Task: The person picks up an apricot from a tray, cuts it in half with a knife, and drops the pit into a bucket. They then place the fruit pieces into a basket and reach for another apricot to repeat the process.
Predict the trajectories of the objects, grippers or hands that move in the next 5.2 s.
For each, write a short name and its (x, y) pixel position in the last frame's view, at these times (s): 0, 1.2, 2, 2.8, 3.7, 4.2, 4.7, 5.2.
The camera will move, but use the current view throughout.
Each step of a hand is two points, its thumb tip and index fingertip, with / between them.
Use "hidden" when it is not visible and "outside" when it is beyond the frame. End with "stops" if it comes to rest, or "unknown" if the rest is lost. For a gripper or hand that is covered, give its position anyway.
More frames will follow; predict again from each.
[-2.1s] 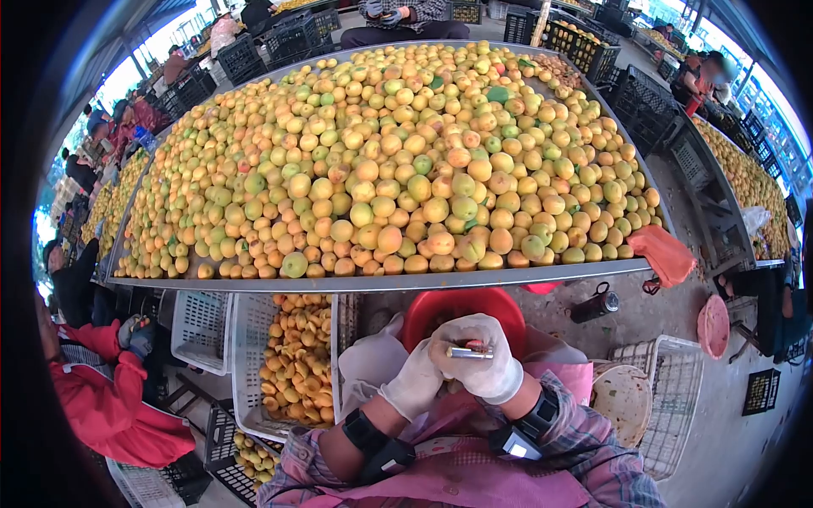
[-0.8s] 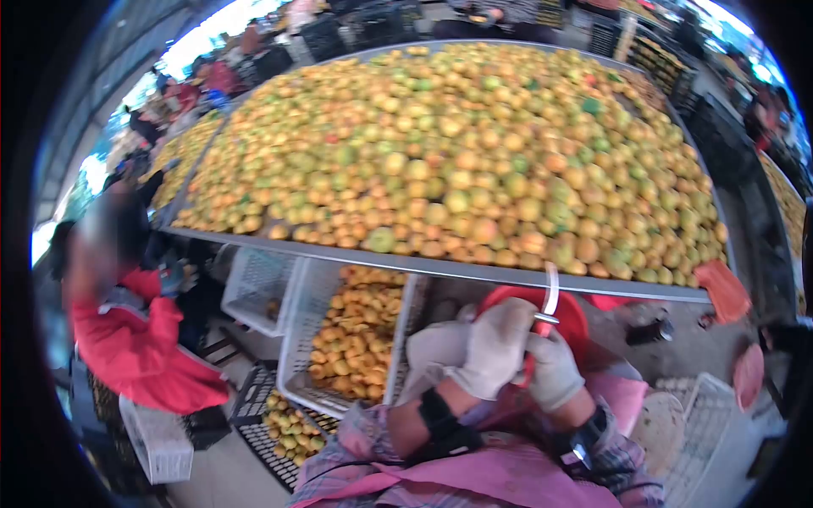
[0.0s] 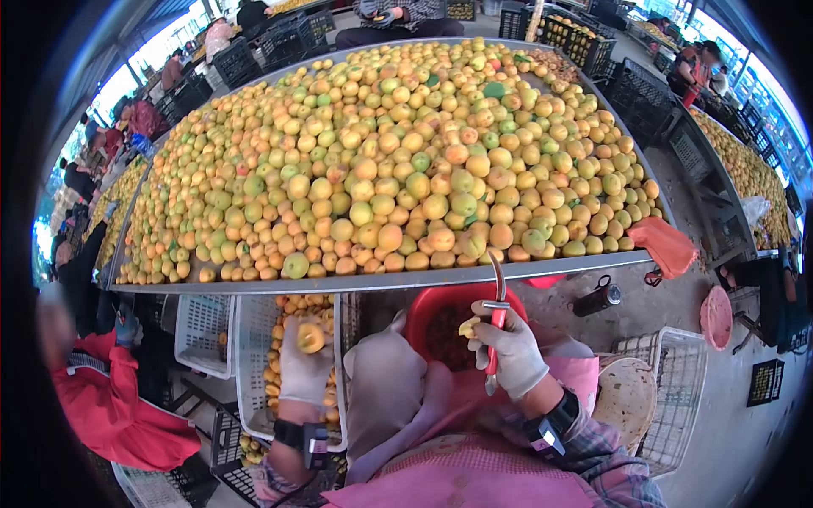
curved knife with red handle: (498, 317) (523, 310) (499, 304) (489, 296) (467, 288) (476, 299) (477, 319) (477, 324)
orange apricot: (390, 237) (391, 233) (457, 299) (462, 306) (438, 301) (452, 297) (437, 299) (455, 308)
left hand: (290, 319)/(307, 321) (395, 246)/(381, 221) (437, 299)/(464, 283) (445, 313)/(473, 285) (439, 312)/(444, 285) (462, 312)/(455, 278) (425, 310)/(442, 283) (447, 318)/(463, 288)
right hand: (481, 325)/(477, 307) (529, 304)/(507, 304) (497, 325)/(489, 306) (486, 318)/(495, 281) (460, 308)/(473, 274) (492, 298)/(451, 309) (473, 338)/(477, 325) (475, 343)/(484, 328)

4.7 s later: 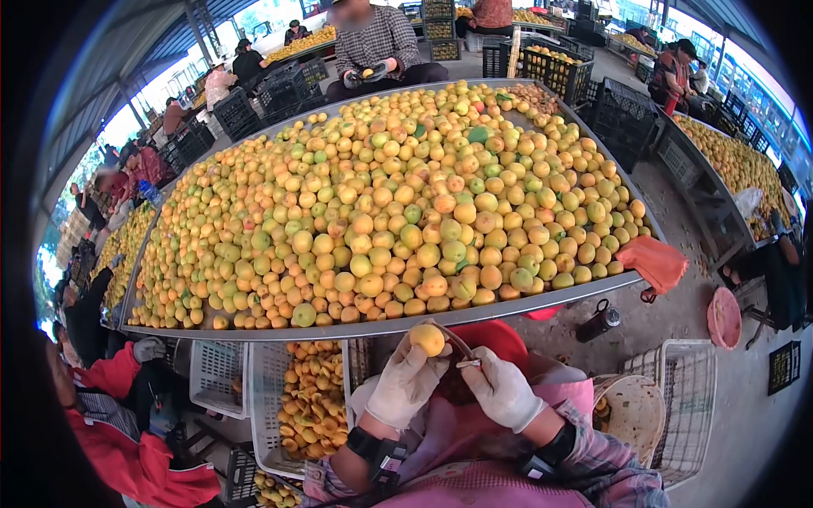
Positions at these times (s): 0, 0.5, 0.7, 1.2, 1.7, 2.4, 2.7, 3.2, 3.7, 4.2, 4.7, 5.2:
curved knife with red handle: (466, 356) (466, 360) (467, 360) (469, 354) (469, 354) (468, 357) hidden hidden hidden (465, 390) (464, 377) (447, 386)
orange apricot: (427, 340) (443, 347) (448, 349) (448, 345) (444, 344) (448, 342) (452, 345) (436, 351) (440, 360) (440, 381) (454, 368) (404, 379)
left hand: (416, 350)/(432, 326) (435, 356)/(450, 329) (453, 364)/(453, 333) (461, 360)/(457, 333) (455, 356)/(450, 325) (459, 360)/(451, 331) (466, 362)/(443, 323) (457, 365)/(434, 344) (464, 365)/(446, 356) (455, 386)/(454, 379) (427, 366)/(427, 356) (401, 381)/(404, 369)
right hand: (463, 372)/(466, 360) (464, 376)/(472, 363) (465, 374)/(473, 360) (462, 372)/(467, 356) (461, 370)/(465, 356) (451, 370)/(462, 354) (459, 371)/(466, 353) (450, 375)/(457, 359) (437, 391)/(433, 336) (442, 411)/(426, 371) (447, 397)/(440, 357) (435, 403)/(423, 352)

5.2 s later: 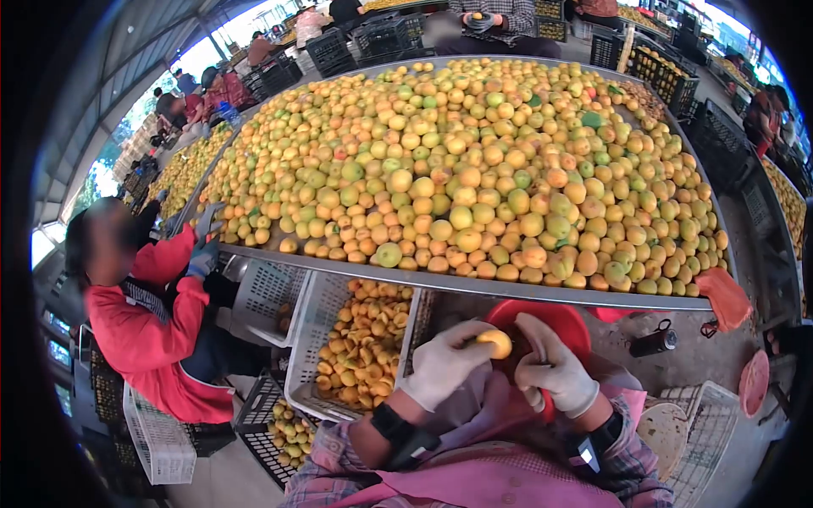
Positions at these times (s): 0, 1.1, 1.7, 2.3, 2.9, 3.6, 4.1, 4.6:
curved knife with red handle: (539, 362) (671, 331) (635, 339) (642, 319) (638, 313) (556, 328) (599, 287) (597, 256)
orange apricot: (493, 344) (557, 345) (558, 356) (559, 370) (557, 373) (442, 340) (386, 319) hidden
left hand: (490, 346)/(494, 334) (577, 362)/(572, 344) (584, 374)/(573, 360) (578, 392)/(573, 379) (567, 373)/(569, 368) (549, 318)/(541, 319) (399, 317)/(390, 320) (469, 293)/(477, 289)
right hand: (525, 377)/(521, 320) (651, 304)/(644, 327) (594, 328)/(601, 343) (621, 309)/(620, 337) (631, 300)/(620, 331) (538, 334)/(534, 319) (588, 293)/(587, 292) (588, 266)/(592, 246)

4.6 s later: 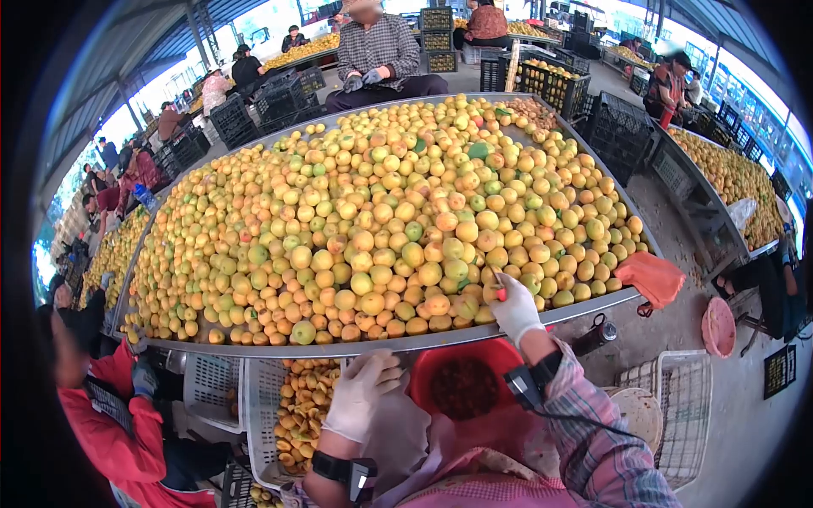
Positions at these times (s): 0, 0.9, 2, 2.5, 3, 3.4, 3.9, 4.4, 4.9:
curved knife with red handle: (499, 288) (478, 371) (478, 370) (477, 375) (475, 378) hidden hidden hidden hidden
yellow-orange apricot: (490, 293) (464, 363) (465, 362) (460, 367) (452, 373) (452, 373) (454, 380) (461, 384) (462, 403)
left hand: (375, 360)/(384, 352) (443, 361)/(468, 354) (459, 366)/(469, 351) (462, 373)/(463, 355) (462, 378)/(453, 350) (471, 383)/(458, 356) (475, 389)/(453, 359) (483, 395)/(458, 372) (482, 410)/(462, 390)
right hand: (492, 300)/(493, 280) (474, 386)/(483, 347) (470, 385)/(487, 342) (472, 389)/(479, 345) (465, 389)/(473, 344) (461, 390)/(469, 348) (462, 397)/(472, 355) (460, 404)/(461, 352) (463, 428)/(449, 383)

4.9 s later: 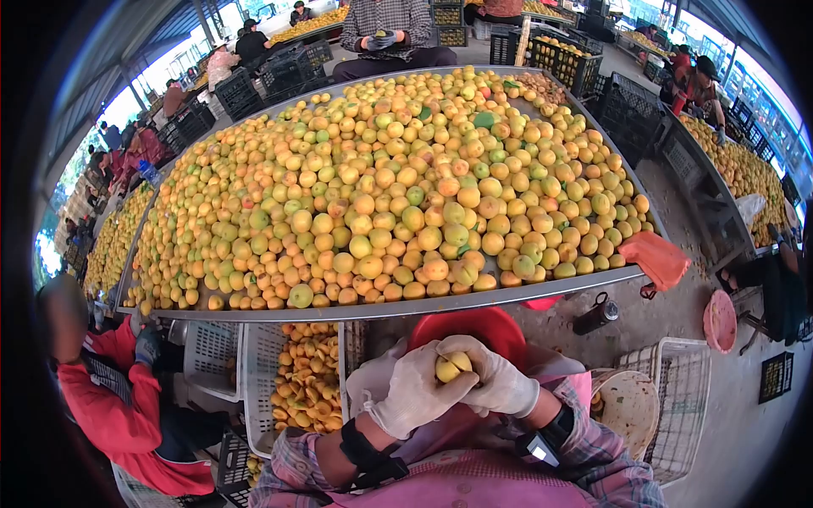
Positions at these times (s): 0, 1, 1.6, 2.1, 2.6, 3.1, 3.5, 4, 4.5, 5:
curved knife with red handle: hidden (463, 381) (455, 362) (446, 376) (443, 395) (489, 337) (564, 319) (536, 336) (550, 306) (512, 335)
yellow-orange apricot: (452, 367) (450, 376) (451, 365) (437, 367) (380, 360) (330, 350) (465, 352) (472, 361) (478, 374) (467, 378)
left hand: (474, 377)/(455, 356) (453, 391)/(453, 366) (469, 379)/(448, 360) (436, 376)/(443, 360) (302, 386)/(292, 383) (335, 356)/(334, 335) (487, 366)/(484, 348) (501, 373)/(490, 357) (497, 392)/(493, 374) (493, 395)/(489, 373)
right hand: (454, 396)/(441, 347) (447, 405)/(437, 360) (450, 394)/(445, 352) (436, 373)/(434, 336) (429, 397)/(416, 390) (469, 339)/(475, 364) (535, 298)/(530, 329) (496, 327)/(498, 336) (530, 298)/(529, 334) (476, 339)/(477, 344)

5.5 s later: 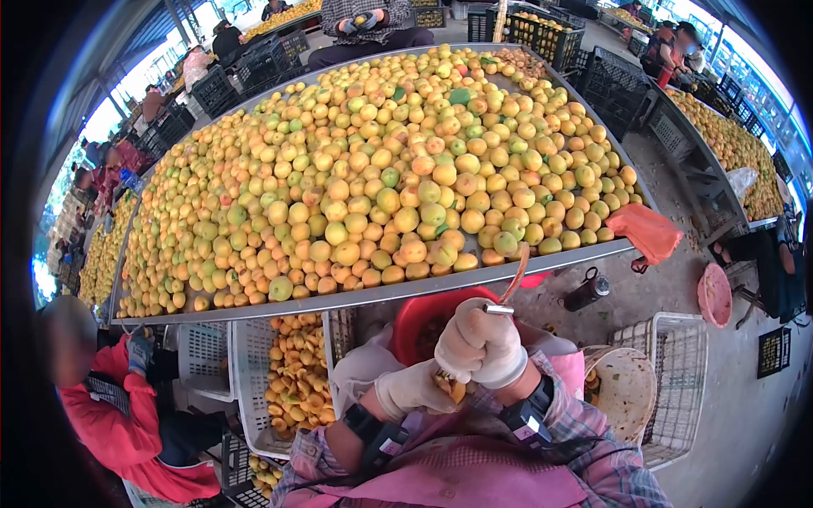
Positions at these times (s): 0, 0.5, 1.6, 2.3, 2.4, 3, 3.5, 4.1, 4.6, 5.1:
curved knife with red handle: (500, 307) (473, 317) (484, 307) (476, 209) (472, 208) (480, 204) (472, 295) (472, 314) (474, 317) (447, 329)
yellow-orange apricot: (451, 386) (425, 333) (331, 338) hidden hidden hidden hidden hidden hidden hidden
yellow-green apricot: hidden hidden hidden hidden hidden (461, 217) (417, 299) (425, 318) (414, 322) (429, 343)
left hand: (459, 410)/(469, 389) (423, 339)/(434, 321) (334, 333)/(335, 327) (328, 312)/(328, 309) (339, 308)/(338, 306) (371, 308)/(373, 300) (401, 301)/(432, 288) (441, 338)/(422, 298) (435, 345)/(418, 302) (447, 368)/(438, 319)
right hand: (469, 314)/(486, 343) (452, 316)/(448, 324) (464, 317)/(463, 306) (472, 219)/(475, 218) (470, 219)/(475, 217) (461, 219)/(476, 204) (455, 305)/(450, 288) (459, 327)/(457, 303) (473, 317)/(458, 317) (450, 333)/(437, 304)

